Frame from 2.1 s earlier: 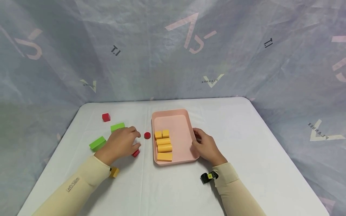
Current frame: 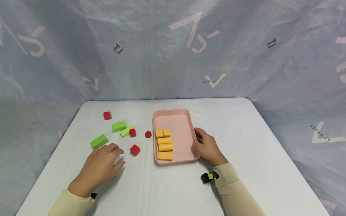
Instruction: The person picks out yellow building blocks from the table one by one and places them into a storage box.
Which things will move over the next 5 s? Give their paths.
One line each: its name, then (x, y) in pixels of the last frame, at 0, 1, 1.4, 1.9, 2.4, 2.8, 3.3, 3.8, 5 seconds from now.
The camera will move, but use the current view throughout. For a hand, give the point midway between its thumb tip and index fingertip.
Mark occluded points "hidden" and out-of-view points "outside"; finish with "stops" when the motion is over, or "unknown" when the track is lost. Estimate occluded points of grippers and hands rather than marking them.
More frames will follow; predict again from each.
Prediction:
short yellow block: hidden (114, 170) (115, 170) (116, 170) (116, 170) (118, 168) (122, 165) (126, 162) (138, 158)
left hand: (122, 158) (120, 170) (120, 172) (119, 172) (119, 172) (122, 171) (125, 167) (129, 164) (141, 160)

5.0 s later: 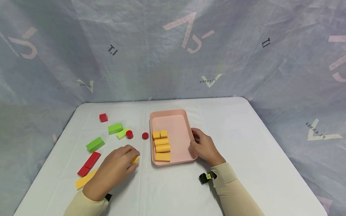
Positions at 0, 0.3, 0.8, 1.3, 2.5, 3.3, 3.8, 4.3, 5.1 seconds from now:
short yellow block: (135, 160) (137, 159) (141, 158) (144, 157) (153, 157) (161, 158) stops
left hand: (138, 162) (140, 161) (143, 160) (147, 158) (156, 158) (164, 160) (164, 161) (164, 161) (160, 161)

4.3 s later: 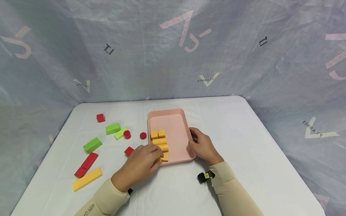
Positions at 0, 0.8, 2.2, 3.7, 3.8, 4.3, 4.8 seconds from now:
left hand: (162, 161) (157, 161) (142, 161) (127, 166) (126, 166) (121, 166) (112, 167)

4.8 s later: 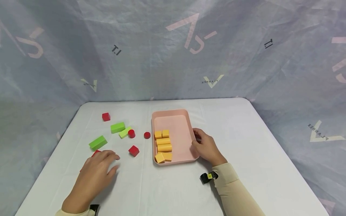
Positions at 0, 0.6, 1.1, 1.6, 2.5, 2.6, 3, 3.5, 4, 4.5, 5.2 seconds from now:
long yellow block: (91, 176) (91, 176) (91, 176) (95, 172) (99, 169) (100, 169) (103, 167) (115, 160) (129, 156) (141, 152) (148, 149)
left hand: (117, 165) (100, 166) (94, 169) (97, 171) (101, 174) (101, 174) (104, 171) (114, 165) (125, 158) (134, 155) (144, 153)

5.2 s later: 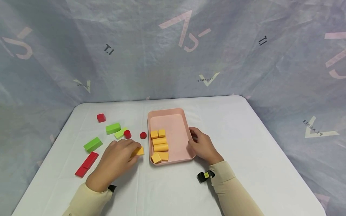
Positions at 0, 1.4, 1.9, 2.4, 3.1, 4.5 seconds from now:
long yellow block: (137, 152) (157, 150) (163, 150) (165, 150) (170, 152) hidden
left hand: (139, 153) (157, 151) (161, 151) (164, 152) (170, 155) unknown

